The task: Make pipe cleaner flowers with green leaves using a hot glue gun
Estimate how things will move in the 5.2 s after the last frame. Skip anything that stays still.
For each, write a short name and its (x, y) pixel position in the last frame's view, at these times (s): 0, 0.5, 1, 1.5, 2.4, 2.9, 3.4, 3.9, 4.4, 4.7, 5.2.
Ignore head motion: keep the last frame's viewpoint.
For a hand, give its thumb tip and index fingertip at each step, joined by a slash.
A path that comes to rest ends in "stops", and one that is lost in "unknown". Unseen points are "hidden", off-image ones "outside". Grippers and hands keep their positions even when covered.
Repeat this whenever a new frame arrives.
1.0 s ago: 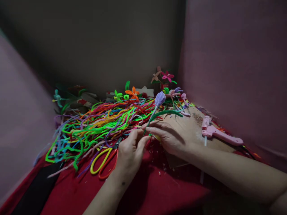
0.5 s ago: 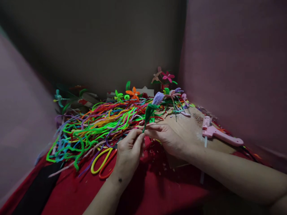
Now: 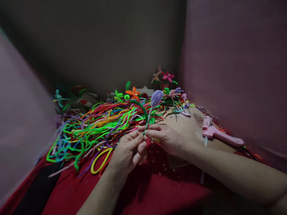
purple pipe cleaner tulip with green leaf: (152, 109) (154, 108) (152, 109) (156, 113) (153, 109) (155, 109) (152, 107) (150, 107) (142, 116) (141, 117) (138, 120)
left hand: (147, 134)/(146, 139) (145, 136)/(148, 137) (146, 134)/(147, 140) (144, 138)/(148, 134) (148, 134)/(150, 135) (149, 136)/(149, 140) (147, 138)/(150, 138) (149, 135)/(151, 139) (144, 130)/(143, 127) (144, 133)/(149, 128) (137, 132)/(146, 126)
right hand: (146, 133)/(139, 131) (146, 132)/(144, 133) (146, 134)/(142, 133) (146, 132)/(145, 133) (147, 132)/(141, 135) (146, 131)/(141, 133) (146, 132)/(146, 138) (146, 128)/(149, 137) (142, 144)/(141, 149) (142, 144)/(146, 153) (144, 148)/(147, 154)

